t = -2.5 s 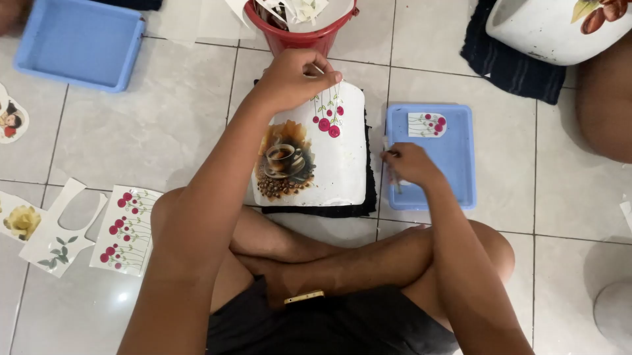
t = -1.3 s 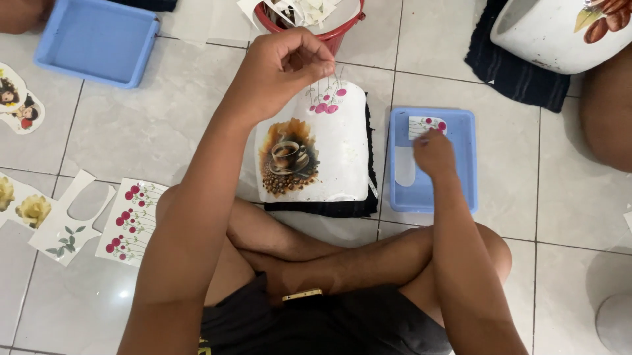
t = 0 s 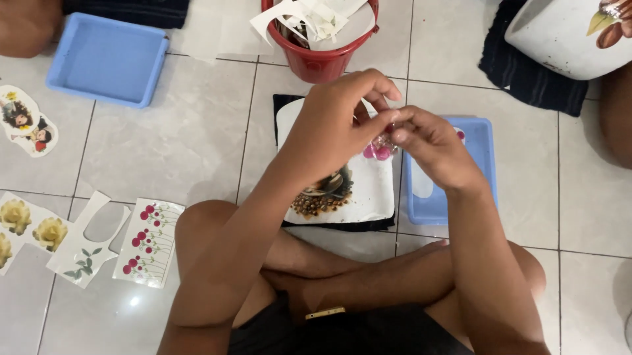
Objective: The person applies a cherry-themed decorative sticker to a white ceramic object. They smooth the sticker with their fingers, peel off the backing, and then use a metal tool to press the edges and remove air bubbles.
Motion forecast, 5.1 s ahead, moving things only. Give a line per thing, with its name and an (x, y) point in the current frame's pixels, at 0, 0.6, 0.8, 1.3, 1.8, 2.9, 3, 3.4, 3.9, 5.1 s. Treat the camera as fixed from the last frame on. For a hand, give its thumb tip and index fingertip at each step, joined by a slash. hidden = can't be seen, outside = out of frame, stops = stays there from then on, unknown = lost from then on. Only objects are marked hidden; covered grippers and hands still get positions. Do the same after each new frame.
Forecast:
pink flower decal: (381, 142) (373, 121) (372, 121) (371, 122) (371, 131) (356, 129) stops
left hand: (393, 114)/(394, 105) (369, 86)/(370, 77) (370, 85)/(372, 79) (367, 82)/(361, 75) (376, 116)/(362, 91) (361, 112)/(355, 90) (359, 122)/(355, 89) (362, 131)/(356, 88) (358, 123)/(342, 78) (350, 96)/(339, 109)
right hand: (395, 134)/(382, 123) (384, 125)/(382, 112) (385, 130)/(383, 111) (388, 127)/(393, 131) (407, 92)/(378, 101) (376, 96)/(371, 100) (374, 100)/(371, 102) (374, 98)/(372, 100) (376, 111)/(390, 89) (374, 96)/(372, 118)

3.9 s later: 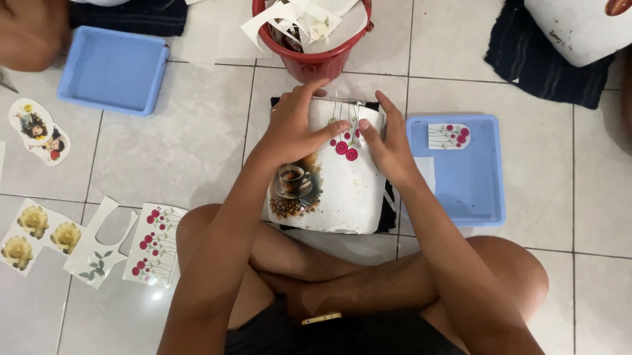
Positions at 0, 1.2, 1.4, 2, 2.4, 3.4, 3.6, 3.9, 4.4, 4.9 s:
white ceramic pot with coffee cup print: (327, 168) (328, 168) (328, 168) (330, 168) (330, 168) (330, 169) (331, 170) (342, 176) (345, 172) (345, 179)
pink flower decal: (346, 134) (348, 138) (348, 138) (352, 138) (352, 139) (352, 140) (357, 142) (374, 150) (383, 146) (379, 148)
left hand: (345, 129)/(329, 83) (337, 101)/(329, 114) (340, 99)/(329, 115) (353, 116)/(357, 97) (358, 122)/(364, 101) (354, 133)/(357, 104) (360, 134)/(361, 106) (374, 141)/(377, 114) (374, 124)/(378, 97) (359, 114)/(373, 104)
right hand: (361, 116)/(379, 92) (365, 99)/(365, 120) (366, 96)/(366, 121) (373, 100)/(370, 123) (380, 96)/(372, 112) (363, 127)/(367, 103) (382, 128)/(387, 101) (434, 124)/(439, 103) (397, 154)/(415, 125) (385, 204)/(385, 170)

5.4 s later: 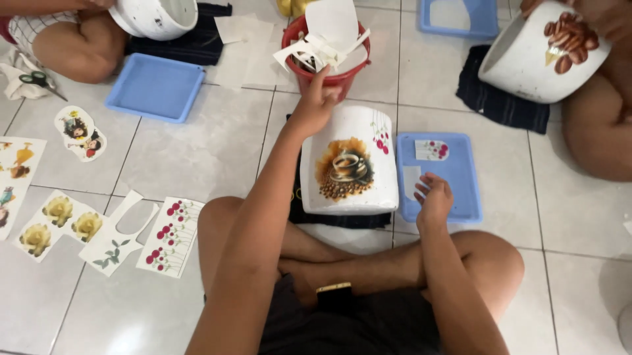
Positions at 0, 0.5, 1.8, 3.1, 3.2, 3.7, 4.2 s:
pink flower decal: (380, 135) (390, 142) (395, 142) (395, 142) (395, 142) hidden hidden
pink flower decal: (433, 150) (433, 150) (429, 154) (450, 147) (457, 138) (370, 129) (342, 132)
white backing paper: (433, 150) (433, 150) (429, 154) (450, 147) (457, 138) (370, 129) (342, 132)
left hand: (338, 89)/(329, 66) (333, 114)/(335, 117) (286, 109)/(306, 110) (286, 168)/(306, 176) (287, 156)/(307, 162) (352, 111)/(348, 115) (335, 108)/(331, 102)
right hand: (436, 183)/(426, 176) (400, 174)/(395, 177) (448, 155)/(455, 158) (462, 143)/(462, 151) (471, 136)/(469, 143) (375, 138)/(378, 141) (351, 140)/(345, 143)

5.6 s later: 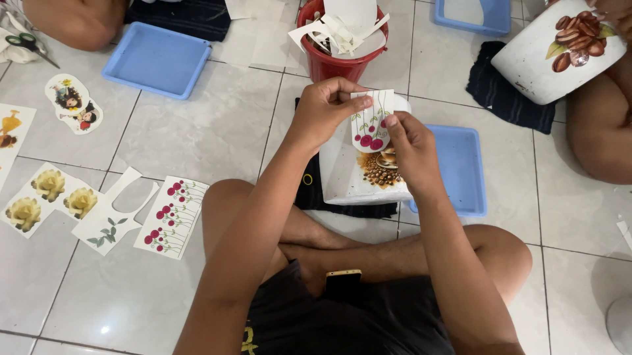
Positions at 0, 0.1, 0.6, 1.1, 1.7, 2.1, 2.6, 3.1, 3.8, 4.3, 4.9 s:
pink flower decal: (372, 122) (376, 130) (381, 135) (380, 133) (375, 120) (365, 105) (354, 84) (323, 87) (294, 114) (318, 142) (351, 117)
white backing paper: (372, 122) (376, 129) (382, 135) (380, 132) (377, 120) (372, 99) (401, 97) (452, 153) (438, 126) stops
left hand: (371, 102)/(369, 93) (374, 108)/(373, 98) (382, 112)/(379, 105) (383, 106)/(381, 104) (372, 90)/(372, 87) (360, 78)/(361, 76) (336, 54)/(337, 56) (306, 72)/(312, 82) (256, 101)/(283, 113) (310, 146)/(312, 138) (342, 99)/(342, 84)
right hand: (395, 117)/(379, 122) (397, 116)/(386, 118) (402, 112)/(393, 129) (397, 111)/(389, 123) (389, 109)/(384, 120) (376, 117)/(369, 109) (407, 121)/(402, 110) (460, 160)/(460, 165) (445, 119)/(468, 137) (348, 71)/(341, 82) (356, 60)/(347, 92)

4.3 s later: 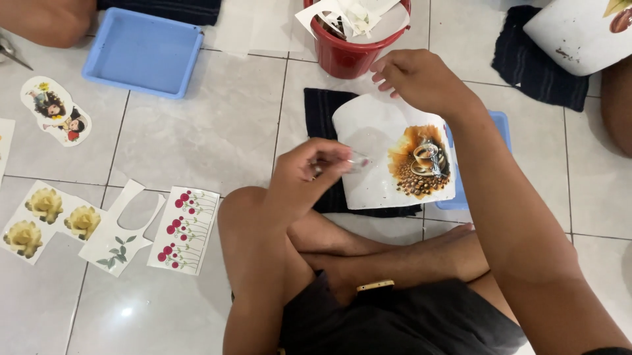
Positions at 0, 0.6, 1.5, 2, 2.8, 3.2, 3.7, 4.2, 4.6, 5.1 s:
white ceramic pot with coffee cup print: (395, 150) (395, 148) (403, 149) (405, 181) (386, 179) (393, 144) (427, 130) stops
pink flower decal: (357, 161) (384, 119) (393, 115) (360, 185) (349, 187) (391, 152) (421, 122) (398, 108) (439, 95) (417, 105)
left hand: (348, 166)/(349, 155) (374, 99)/(373, 80) (378, 96)/(367, 76) (357, 174)/(359, 138) (351, 178)/(352, 142) (393, 156)/(408, 131) (418, 93)/(430, 73) (385, 78)/(397, 69) (430, 96)/(444, 63) (387, 82)/(428, 39)
right hand: (383, 66)/(371, 77) (392, 52)/(375, 87) (399, 68)/(438, 83) (413, 99)/(434, 135) (406, 92)/(417, 129) (415, 66)/(420, 101) (449, 66)/(422, 72) (475, 62)/(425, 76) (477, 135)/(481, 143) (455, 112)/(472, 138)

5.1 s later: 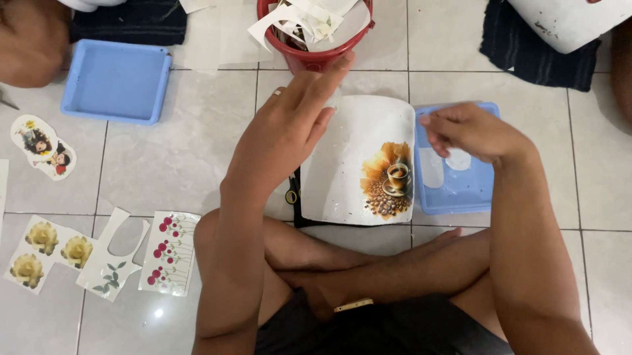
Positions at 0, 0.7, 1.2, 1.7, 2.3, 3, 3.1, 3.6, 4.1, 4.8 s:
pink flower decal: (349, 133) (316, 152) (375, 133) (374, 117) (362, 125) (366, 125) (367, 125) (368, 124) (382, 120) (376, 124)
left hand: (322, 105)/(345, 64) (314, 135)/(319, 86) (372, 100)/(380, 76) (361, 83)/(329, 56) (353, 132)/(326, 78) (307, 133)/(305, 117) (314, 122)/(314, 104) (366, 102)/(358, 81) (373, 114)/(365, 79) (378, 132)/(364, 78)
right hand: (418, 120)/(439, 147) (361, 69)/(355, 102) (393, 77)/(373, 99) (383, 89)/(385, 98) (364, 90)/(366, 96) (374, 83)/(368, 93) (378, 69)/(372, 94) (351, 165)/(368, 122) (349, 174)/(375, 131) (349, 179)/(372, 135)

